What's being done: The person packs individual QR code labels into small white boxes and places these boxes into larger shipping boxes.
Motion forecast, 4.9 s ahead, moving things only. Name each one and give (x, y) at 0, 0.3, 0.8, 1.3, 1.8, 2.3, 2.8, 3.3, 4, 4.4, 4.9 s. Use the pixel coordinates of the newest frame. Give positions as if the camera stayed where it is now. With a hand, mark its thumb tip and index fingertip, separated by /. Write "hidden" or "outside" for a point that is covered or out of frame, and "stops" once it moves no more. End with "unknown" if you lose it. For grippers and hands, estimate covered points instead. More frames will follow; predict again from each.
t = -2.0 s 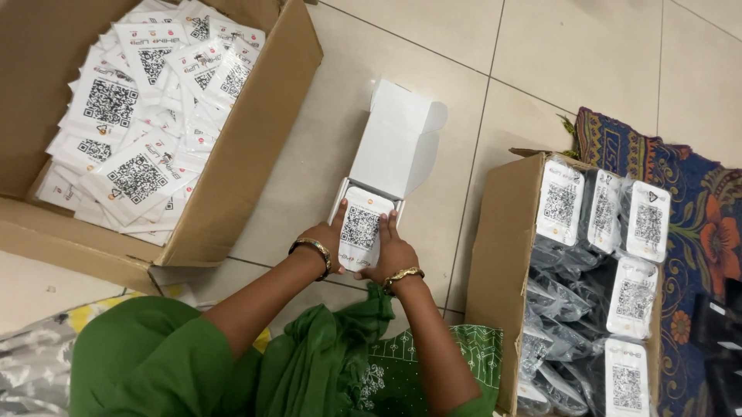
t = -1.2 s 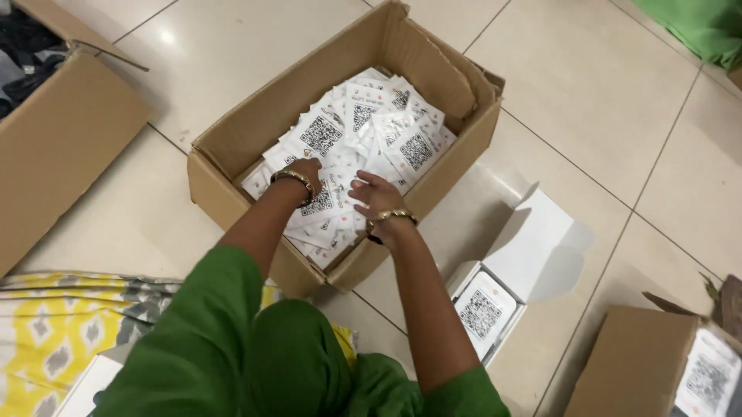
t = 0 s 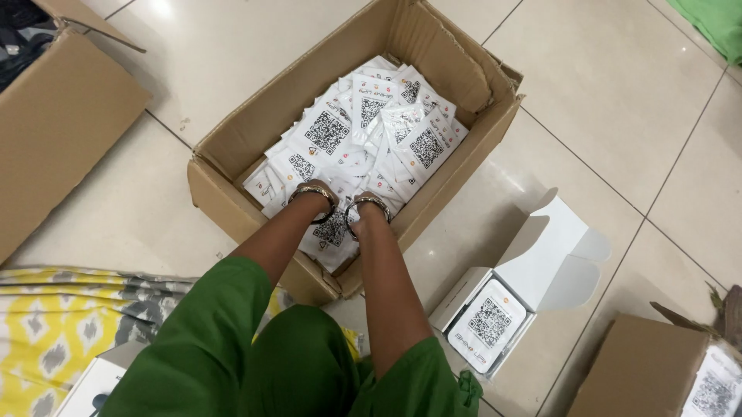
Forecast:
small white product box: (485, 321) (485, 321) (485, 321) (485, 321) (485, 361) (493, 349) (518, 372) (520, 385) (490, 368) (490, 370) (516, 389)
QR code label: (330, 229) (336, 200) (536, 345) (540, 391) (549, 411) outside outside hidden hidden hidden hidden
left hand: (336, 204)/(318, 199) (345, 171)/(351, 157) (484, 326)/(482, 261) (471, 385)/(481, 339) (464, 393)/(478, 347) (502, 348)/(516, 283) (488, 362)/(528, 315) (464, 356)/(509, 331) (416, 406)/(427, 347) (408, 398)/(420, 352) (424, 384)/(486, 340)
right hand: (358, 196)/(356, 207) (369, 186)/(401, 152) (525, 352)/(534, 343) (491, 394)/(516, 386) (605, 336)/(561, 329) (564, 372)/(571, 354) (542, 399)/(576, 366) outside/(569, 394) outside/(475, 399) outside/(467, 403) outside/(520, 380)

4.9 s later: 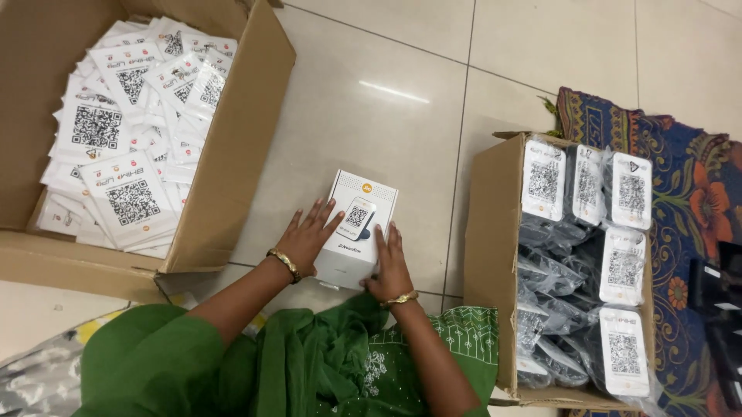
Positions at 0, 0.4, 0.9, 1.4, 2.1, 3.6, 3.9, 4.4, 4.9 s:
small white product box: (357, 226) (361, 204) (360, 209) (383, 81) outside outside outside hidden hidden
small white product box: hidden hidden hidden hidden outside outside (368, 184) (382, 211) (379, 210)
left hand: (311, 272)/(341, 208) (318, 231)/(338, 207) (323, 250)/(337, 236) (332, 134)/(355, 113) (229, 232)/(227, 206) outside (359, 213)/(322, 178) (361, 226)/(347, 206) (349, 215)/(345, 216)
right hand: (359, 284)/(382, 224) (377, 247)/(375, 217) (372, 259)/(365, 243) (417, 173)/(392, 140) (312, 212)/(309, 192) (172, 251)/(195, 159) (392, 222)/(400, 211) (388, 247)/(380, 252) (390, 242)/(382, 258)

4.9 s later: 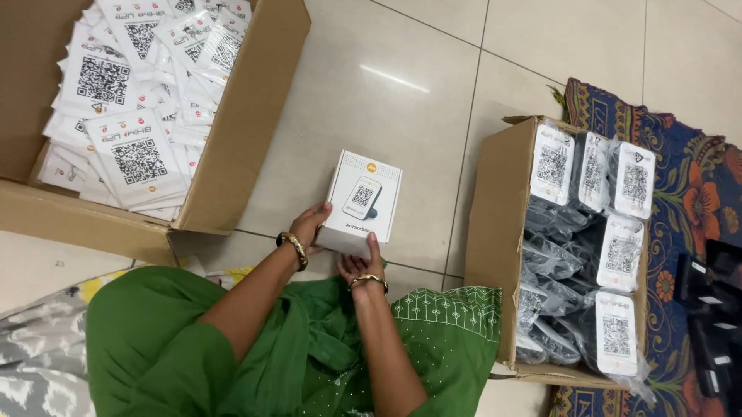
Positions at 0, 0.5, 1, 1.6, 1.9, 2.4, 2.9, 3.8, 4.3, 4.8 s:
small white product box: (361, 203) (362, 198) (363, 199) (360, 197) (359, 200) (361, 198) (362, 196) (324, 188) stops
plastic-wrapped QR sound device: (616, 334) (616, 334) (616, 334) (616, 334) (616, 334) (616, 334) (616, 334) (616, 334) (631, 316) (654, 304)
left hand: (329, 206)/(326, 206) (342, 285)/(354, 266) (346, 254)/(357, 229) (354, 255)/(355, 233) (357, 258)/(358, 230) (357, 262)/(352, 228) (359, 232)/(349, 203) (604, 262)/(581, 252) (611, 277)/(577, 261) (583, 270)/(577, 255)
right hand: (370, 237)/(363, 252) (379, 251)/(378, 247) (407, 206)/(401, 205) (378, 114)/(379, 108) (357, 165)/(363, 145) (363, 206)/(363, 180) (361, 206)/(364, 180) (620, 361)/(612, 353) (619, 346)/(606, 344) (646, 341)/(643, 313)

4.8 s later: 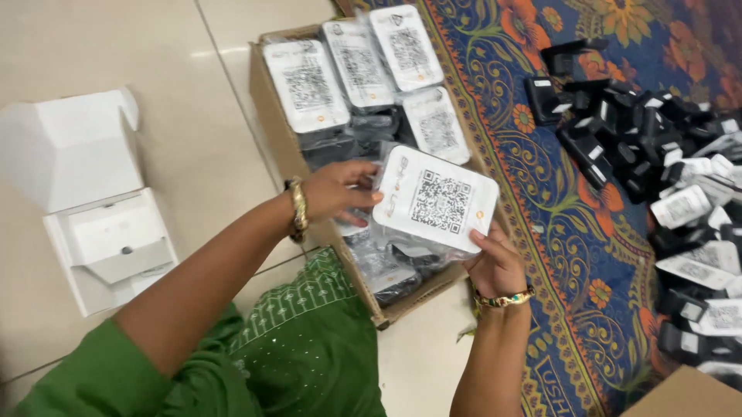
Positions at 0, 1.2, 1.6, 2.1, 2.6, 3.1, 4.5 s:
small white product box: (114, 249) (136, 225) stops
plastic-wrapped QR sound device: (438, 202) (120, 225) (118, 224) (124, 225) (141, 226) (139, 224) (154, 205)
left hand: (380, 196)/(385, 176) (124, 272)/(97, 264) (99, 287)/(99, 180) (95, 279)/(85, 187) (119, 206)/(101, 190) (113, 279)/(92, 189) outside
right hand: (475, 233)/(470, 202) (155, 204)/(159, 157) (173, 267)/(150, 176) (176, 267)/(143, 172) (181, 263)/(133, 178) (182, 269)/(152, 179) outside

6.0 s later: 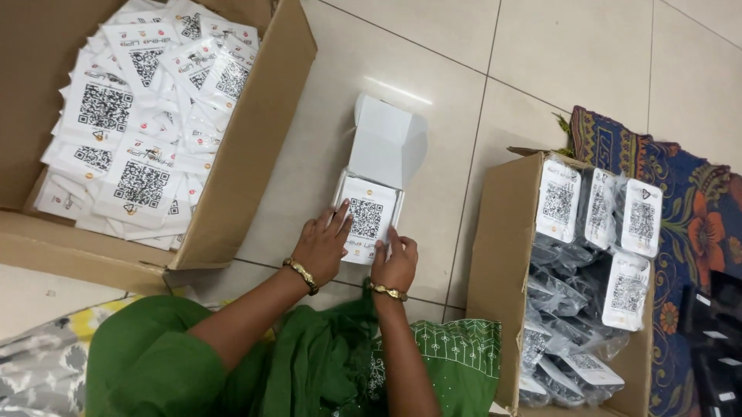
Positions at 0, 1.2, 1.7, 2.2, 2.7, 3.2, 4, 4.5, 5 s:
small white product box: (366, 217) (366, 223) (377, 230) (375, 231) (373, 231) (367, 230) (362, 222) (364, 217) (382, 176)
QR code label: (363, 218) (393, 234) (393, 234) hidden hidden hidden hidden hidden hidden
left hand: (343, 252)/(347, 218) (376, 155)/(363, 103) (344, 236)/(373, 180) (344, 240)/(367, 185) (345, 236)/(364, 181) (319, 221)/(355, 216) (324, 269)/(324, 239) (320, 236)/(337, 211) (349, 218)/(362, 205)
right hand: (383, 242)/(393, 228) (429, 185)/(429, 173) (396, 254)/(422, 201) (397, 243)/(424, 203) (398, 244)/(421, 202) (420, 269)/(397, 231) (359, 285)/(369, 266) (372, 264)/(382, 235) (392, 230)/(382, 209)

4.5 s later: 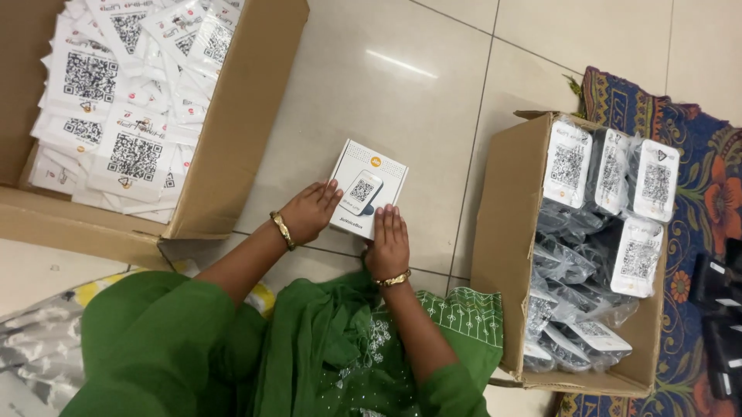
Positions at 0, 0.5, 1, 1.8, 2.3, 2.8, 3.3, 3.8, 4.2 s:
small white product box: (364, 191) (381, 150) hidden hidden hidden hidden hidden hidden hidden
small white product box: hidden hidden hidden outside (19, 393) outside (353, 199) (359, 213) (357, 217)
left hand: (322, 211)/(337, 186) (350, 193)/(362, 180) (348, 151)/(360, 119) outside outside outside (320, 163)/(272, 113) (342, 236)/(324, 213) (334, 231)/(302, 238)
right hand: (374, 239)/(382, 208) (393, 204)/(382, 183) (385, 177)/(384, 159) outside (47, 407)/(60, 375) (113, 272)/(140, 209) (367, 236)/(393, 209) (376, 253)/(374, 249) (371, 253)/(367, 264)

